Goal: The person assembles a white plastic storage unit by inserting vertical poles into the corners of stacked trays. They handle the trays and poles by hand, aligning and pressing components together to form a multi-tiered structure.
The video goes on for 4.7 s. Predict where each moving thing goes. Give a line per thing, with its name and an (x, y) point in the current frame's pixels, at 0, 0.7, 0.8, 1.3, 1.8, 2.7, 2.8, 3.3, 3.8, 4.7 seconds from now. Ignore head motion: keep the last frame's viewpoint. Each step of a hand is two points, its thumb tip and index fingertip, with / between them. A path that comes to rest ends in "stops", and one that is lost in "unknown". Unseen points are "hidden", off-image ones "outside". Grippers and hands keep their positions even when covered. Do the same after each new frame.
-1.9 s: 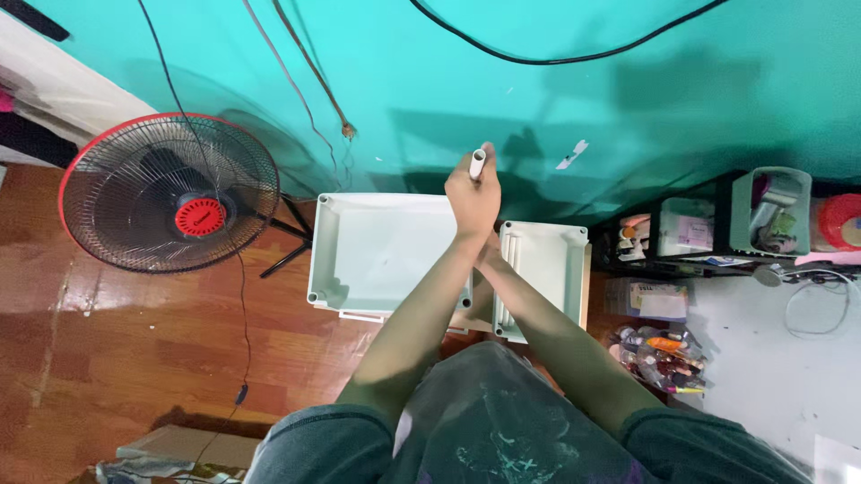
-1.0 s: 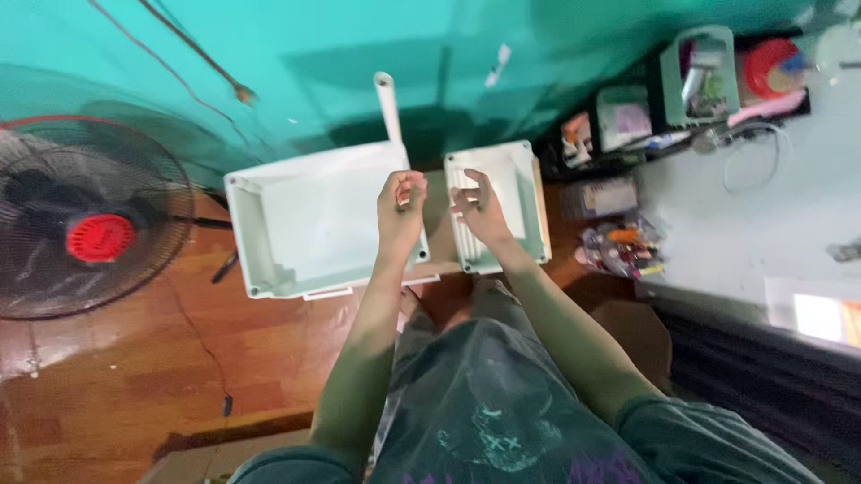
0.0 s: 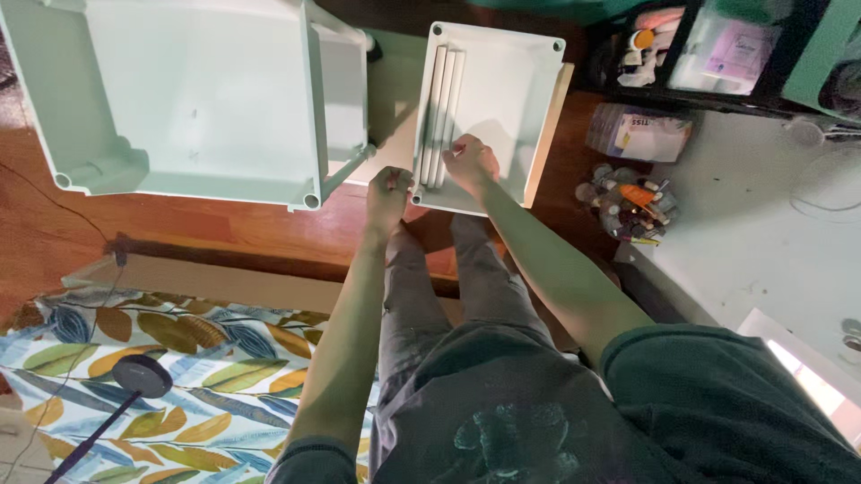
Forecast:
white plastic pole: (451, 118) (453, 133) (418, 135) (350, 192) (328, 194) (158, 170) (121, 167) outside outside outside
left hand: (406, 173)/(409, 180) (422, 165)/(420, 149) (411, 164)/(404, 142) (243, 204)/(268, 179) (217, 225)/(241, 204) (30, 234)/(53, 209) outside/(11, 206) outside (3, 14)/outside (20, 19)/outside
right hand: (447, 153)/(455, 149) (460, 174)/(463, 167) (463, 185)/(464, 178) (417, 207)/(417, 186) (391, 220)/(392, 197) (213, 152)/(218, 152) (168, 150)/(176, 148) outside outside outside

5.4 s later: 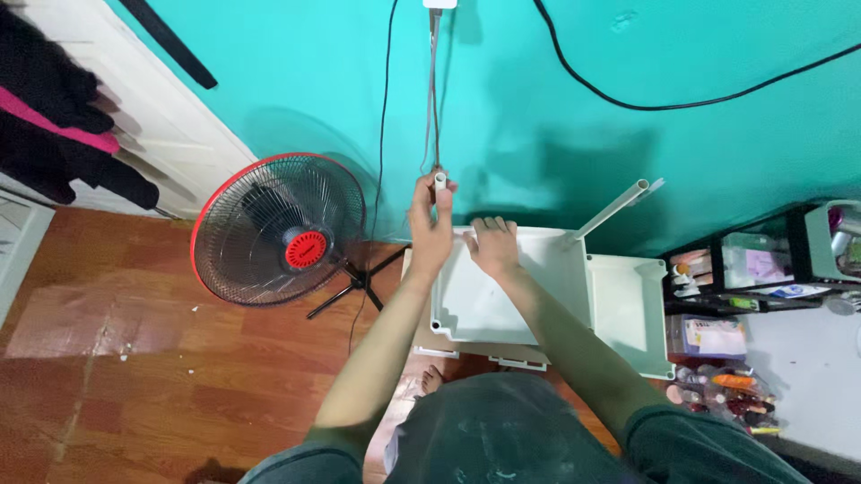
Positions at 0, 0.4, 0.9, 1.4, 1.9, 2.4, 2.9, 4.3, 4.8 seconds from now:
left hand: (445, 191)/(443, 179) (464, 174)/(450, 203) (446, 173)/(451, 201) (439, 177)/(451, 201) (434, 175)/(446, 200) (437, 169)/(439, 198) (446, 172)/(440, 200) (456, 172)/(445, 194) (464, 177)/(446, 200)

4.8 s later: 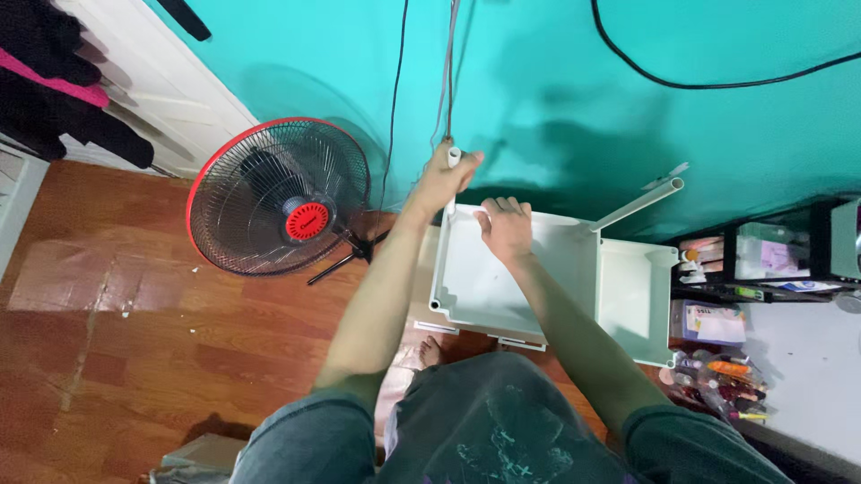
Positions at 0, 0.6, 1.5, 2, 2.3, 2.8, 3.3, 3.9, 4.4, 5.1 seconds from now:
white plastic pole: (452, 179) (456, 175) (455, 171) (453, 179) (453, 175) (455, 176) (456, 176) (461, 180) (456, 170) (463, 200)
left hand: (482, 152)/(461, 175) (476, 143)/(462, 171) (476, 149)/(461, 177) (477, 150)/(460, 180) (467, 153)/(461, 179) (479, 152)/(461, 179) (483, 155)/(459, 182) (481, 155)/(460, 182) (473, 144)/(468, 172) (463, 217)/(444, 205)
right hand: (478, 214)/(485, 211) (477, 214)/(484, 212) (478, 214)/(486, 213) (478, 215)/(486, 213) (479, 215)/(486, 213) (477, 214)/(485, 212) (477, 215)/(485, 212) (479, 216)/(487, 214) (481, 214)/(487, 211) (505, 239)/(509, 219)

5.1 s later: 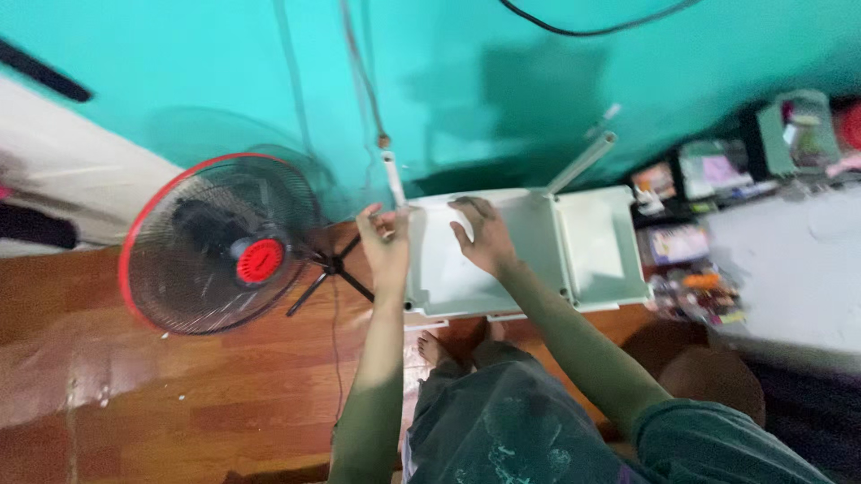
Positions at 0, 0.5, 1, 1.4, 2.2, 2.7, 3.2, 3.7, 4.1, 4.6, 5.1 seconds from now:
white plastic pole: hidden hidden (604, 258) (604, 258) (604, 258) (615, 256) (726, 265) (787, 255) (777, 278) (694, 339) (532, 387)
left hand: (404, 214)/(382, 207) (547, 260)/(547, 265) (676, 307)/(673, 311) (633, 328)/(635, 339) (594, 284)/(596, 292) (596, 283)/(601, 297) (710, 255)/(696, 249) (773, 266)/(742, 252) (744, 297)/(731, 282) (652, 399)/(641, 393) (538, 436)/(518, 417)
right hand: (452, 225)/(451, 204) (603, 268)/(600, 255) (697, 310)/(686, 301) (683, 315)/(672, 315) (612, 283)/(617, 282) (616, 283)/(619, 288) (764, 275)/(755, 266) (840, 243)/(827, 235) (841, 259)/(832, 247) (741, 294)/(731, 289) (534, 361)/(532, 354)

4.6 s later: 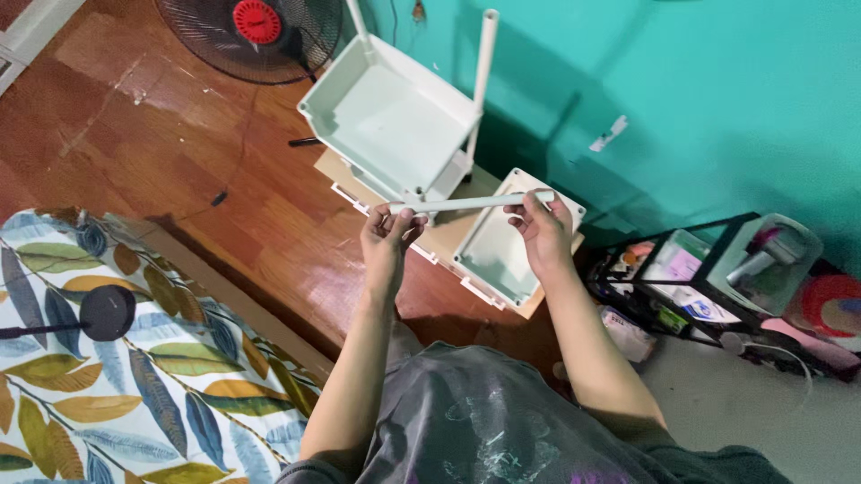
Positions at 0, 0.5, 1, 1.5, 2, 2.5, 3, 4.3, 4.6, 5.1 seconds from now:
white plastic pole: (471, 203) (340, 156) (229, 47) (264, 51) (292, 65) (251, 4) (269, 17) (256, 12) (274, 33) (272, 24)
left hand: (403, 211)/(403, 208) (322, 202)/(322, 183) (272, 91)/(270, 84) (286, 67)/(280, 59) (296, 75)/(294, 65) outside outside/(279, 18) outside/(265, 8) outside/(281, 23) outside/(282, 14)
right hand: (531, 196)/(531, 195) (349, 124)/(355, 126) (306, 120)/(316, 94) (320, 121)/(323, 102) (317, 111)/(320, 98) (321, 123)/(333, 95) (330, 123)/(332, 88) (330, 122)/(336, 87) (331, 123)/(337, 87) (333, 125)/(340, 98)

